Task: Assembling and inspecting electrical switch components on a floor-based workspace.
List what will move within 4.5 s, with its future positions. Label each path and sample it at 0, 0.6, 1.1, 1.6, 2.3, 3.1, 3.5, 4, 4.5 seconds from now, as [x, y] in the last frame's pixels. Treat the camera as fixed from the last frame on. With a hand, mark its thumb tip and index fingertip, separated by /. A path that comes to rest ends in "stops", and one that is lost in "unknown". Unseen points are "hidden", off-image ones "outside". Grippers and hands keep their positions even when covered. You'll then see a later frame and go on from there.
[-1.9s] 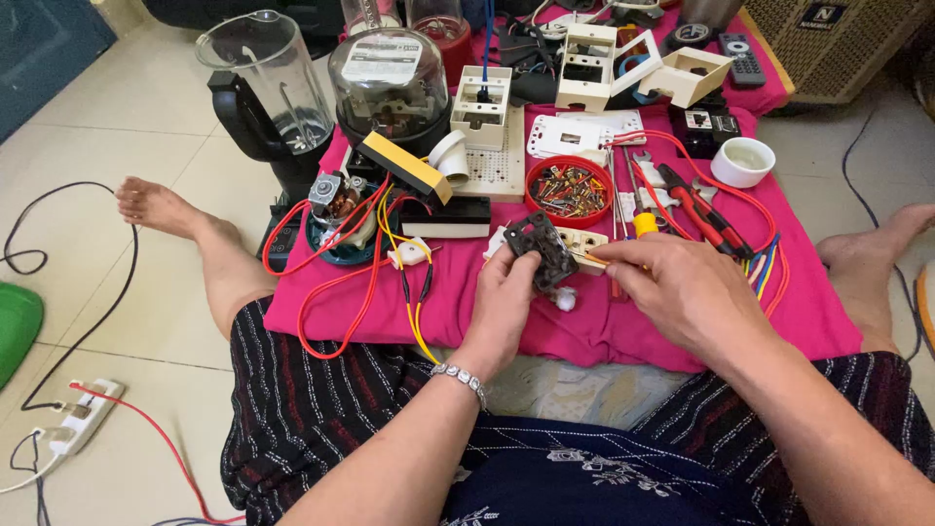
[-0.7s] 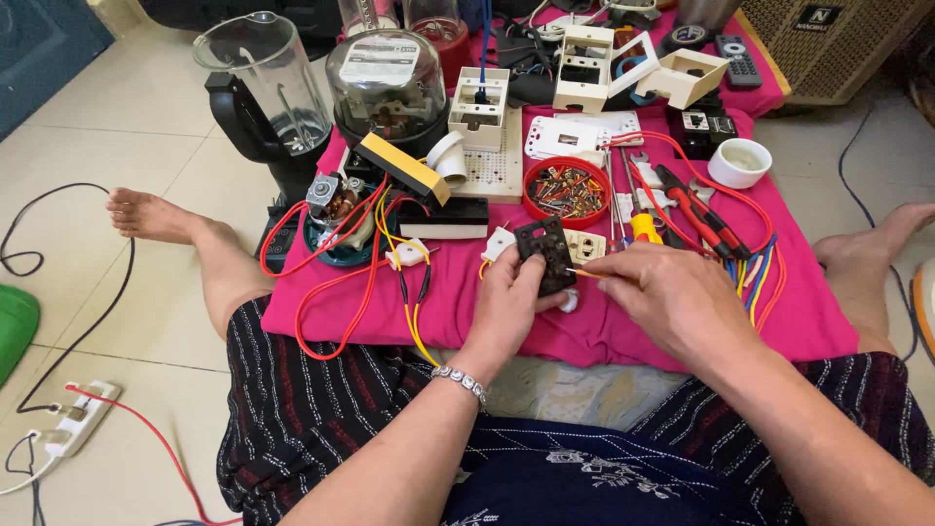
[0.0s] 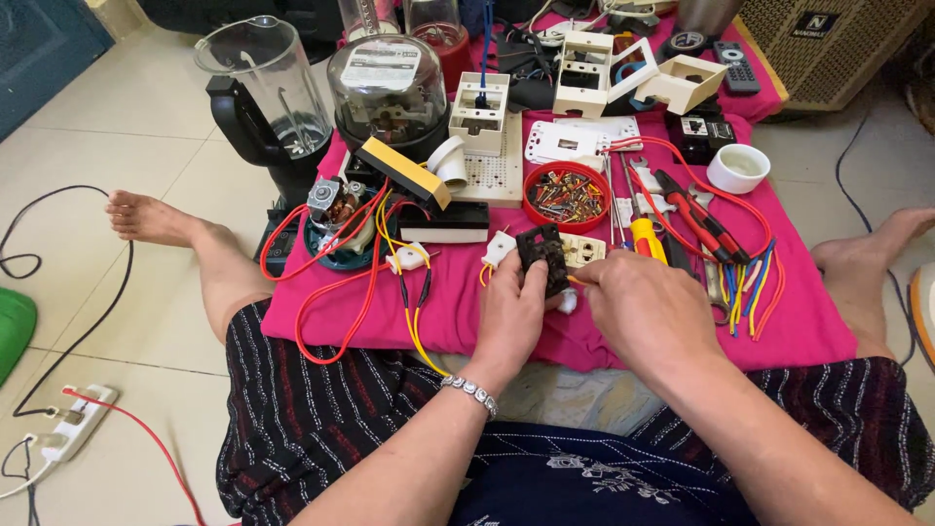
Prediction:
orange screwdriver: [579, 281] [581, 282] [581, 277] [556, 283] [573, 281] [594, 276] [604, 274] [625, 256] [652, 213]
right hand: [596, 292]/[580, 293] [603, 293]/[591, 289] [599, 285]/[587, 285] [573, 286]/[567, 297] [598, 287]/[584, 283] [568, 284]/[573, 296] [629, 285]/[615, 282] [637, 283]/[630, 256] [659, 241]/[666, 216]

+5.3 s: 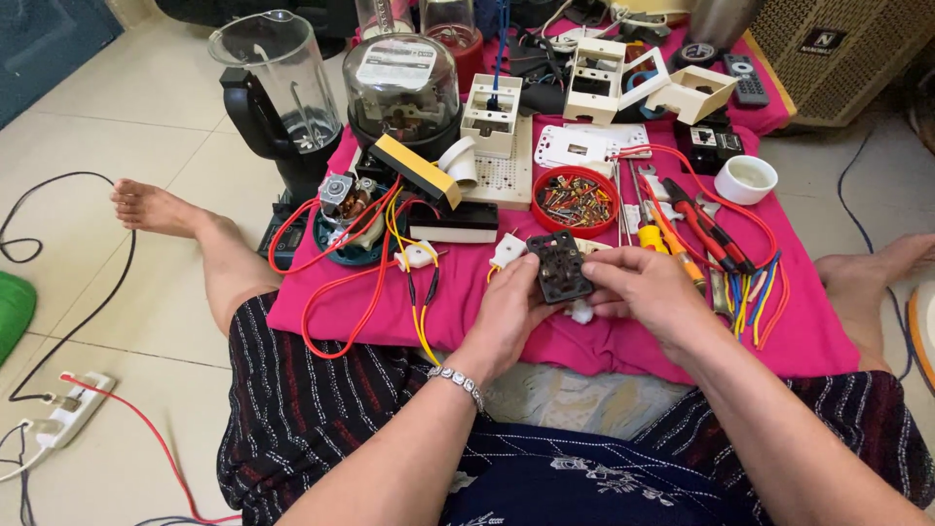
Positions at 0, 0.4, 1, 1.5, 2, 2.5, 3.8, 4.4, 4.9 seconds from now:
black socket block: [560, 267] [569, 261] [484, 262] [475, 269] [464, 277] stops
cream socket block: [592, 250] [592, 250] [583, 255] [572, 255] [575, 254] [583, 265] [563, 293] [572, 286] [572, 285]
white cotton wad: [580, 311] [580, 311] [580, 311] [577, 306] [602, 286] [611, 275] hidden hidden hidden
left hand: [534, 255]/[552, 253] [553, 260]/[562, 260] [475, 260]/[482, 251] [471, 247]/[470, 226] [554, 290]/[566, 236] [564, 287]/[561, 237] [567, 325]/[550, 280] stops
right hand: [590, 269]/[588, 263] [602, 257]/[597, 257] [593, 271]/[595, 232] [577, 292]/[573, 286] [600, 291]/[592, 265] [605, 291]/[608, 261] [570, 291]/[573, 286] [576, 305]/[580, 304] [578, 304]/[580, 304]

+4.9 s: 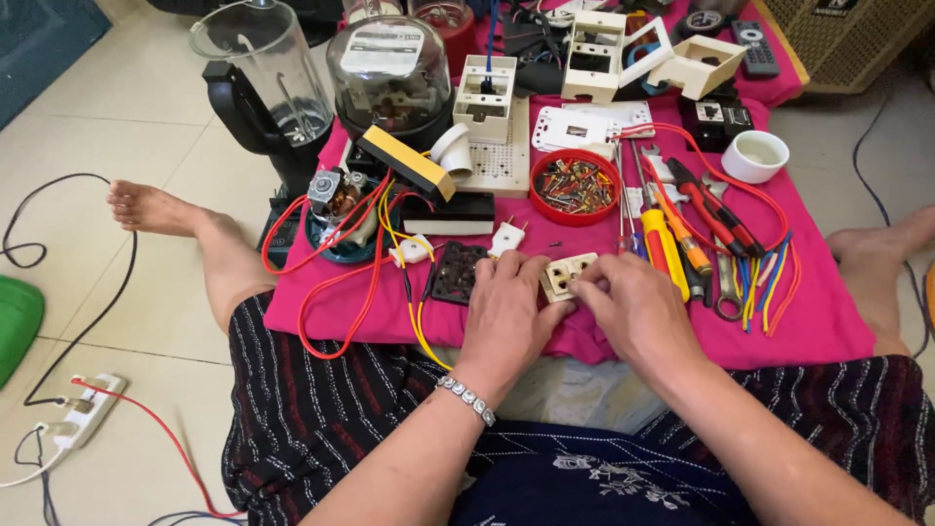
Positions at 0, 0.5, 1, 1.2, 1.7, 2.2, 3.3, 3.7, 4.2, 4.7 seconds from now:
cream socket block: [570, 276] [569, 275] [555, 220] stops
left hand: [568, 312]/[547, 264] [567, 310]/[546, 262] [564, 262]/[538, 254] [546, 180]/[532, 173] [609, 194]/[596, 158] [640, 186]/[599, 138] [634, 119]/[595, 83] [640, 87]/[609, 57] [636, 85]/[612, 59] [591, 63]/[591, 65]
right hand: [579, 292]/[581, 292] [576, 285]/[578, 287] [607, 236]/[607, 232] [615, 218]/[614, 218] [627, 133]/[619, 120] [620, 132]/[618, 138] [647, 73]/[649, 88] [654, 52]/[658, 65] [654, 66]/[656, 73] [605, 66]/[615, 77]

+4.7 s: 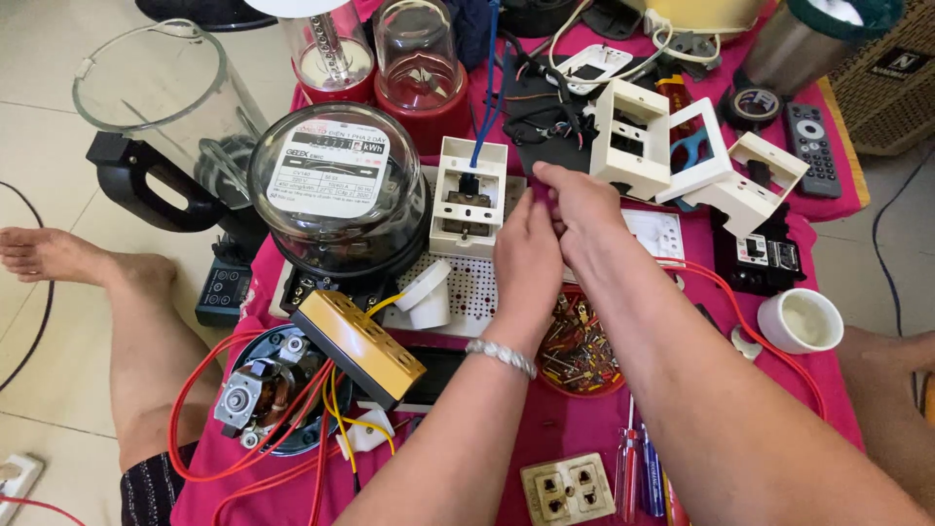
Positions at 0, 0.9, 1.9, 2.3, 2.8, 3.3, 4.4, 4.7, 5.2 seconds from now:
cream socket block: [567, 489] [567, 489] [567, 489] [567, 489] [567, 489] [567, 489] [567, 489] outside outside
small dark sandpaper piece: hidden [420, 167] [413, 201] [401, 207] [386, 214] [372, 221] [523, 477] outside hidden
left hand: [540, 204]/[531, 187] [415, 170]/[417, 170] [416, 179]/[413, 200] [404, 180]/[410, 198] [383, 200]/[406, 199] [350, 212]/[358, 217] outside/[426, 486] outside outside
right hand: [539, 165]/[550, 184] [436, 167]/[425, 157] [437, 196]/[397, 187] [411, 195]/[386, 195] [398, 199]/[390, 219] [398, 211]/[372, 176] [534, 489]/[534, 476] outside outside

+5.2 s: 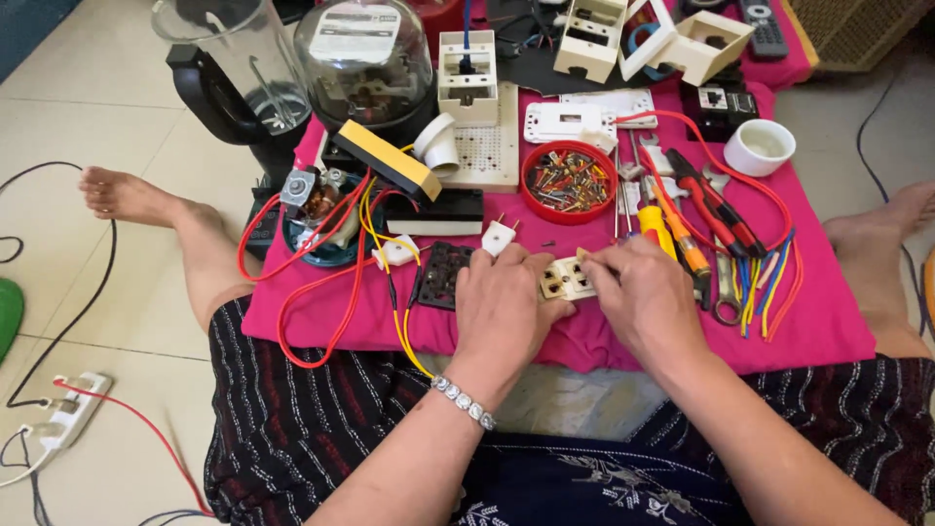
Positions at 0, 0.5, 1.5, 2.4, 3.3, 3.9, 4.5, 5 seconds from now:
cream socket block: [567, 279] [568, 267] [579, 264] stops
left hand: [570, 314]/[551, 263] [571, 307]/[548, 257] [584, 305]/[559, 256] stops
right hand: [584, 268]/[584, 265] [596, 279]/[594, 272] [594, 260]/[595, 254] [582, 248]/[574, 247] [602, 251]/[595, 243] [594, 228]/[590, 227] [581, 231]/[583, 229] [575, 231]/[576, 238]

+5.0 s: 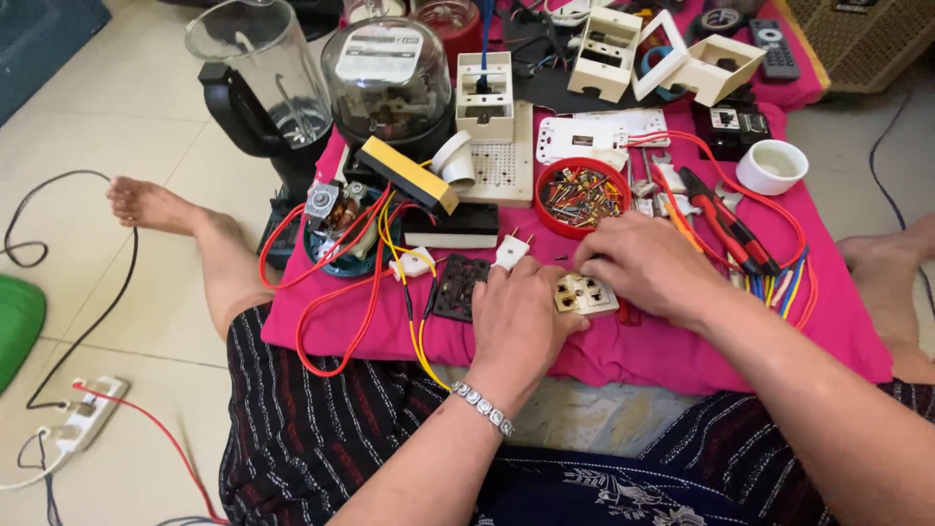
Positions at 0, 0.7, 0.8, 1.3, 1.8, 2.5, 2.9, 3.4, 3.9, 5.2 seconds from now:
small dark sandpaper piece: hidden hidden [611, 295] [609, 285] [607, 286] [602, 281] [602, 282] [620, 298] [649, 274] [616, 289]
left hand: [582, 328]/[562, 281] [578, 324]/[561, 277] [577, 321]/[563, 275] [577, 319]/[565, 275] [576, 320]/[565, 278] [577, 315]/[566, 279] [576, 315]/[565, 280] [583, 326]/[567, 282] [573, 319]/[566, 261] [584, 321]/[571, 270]
right hand: [585, 261]/[584, 270] [600, 287]/[595, 277] [595, 305]/[597, 299] [592, 289]/[594, 284] [590, 287]/[591, 285] [588, 284]/[588, 279] [589, 286]/[588, 282] [601, 302]/[602, 296] [627, 281]/[624, 268] [606, 296]/[600, 282]

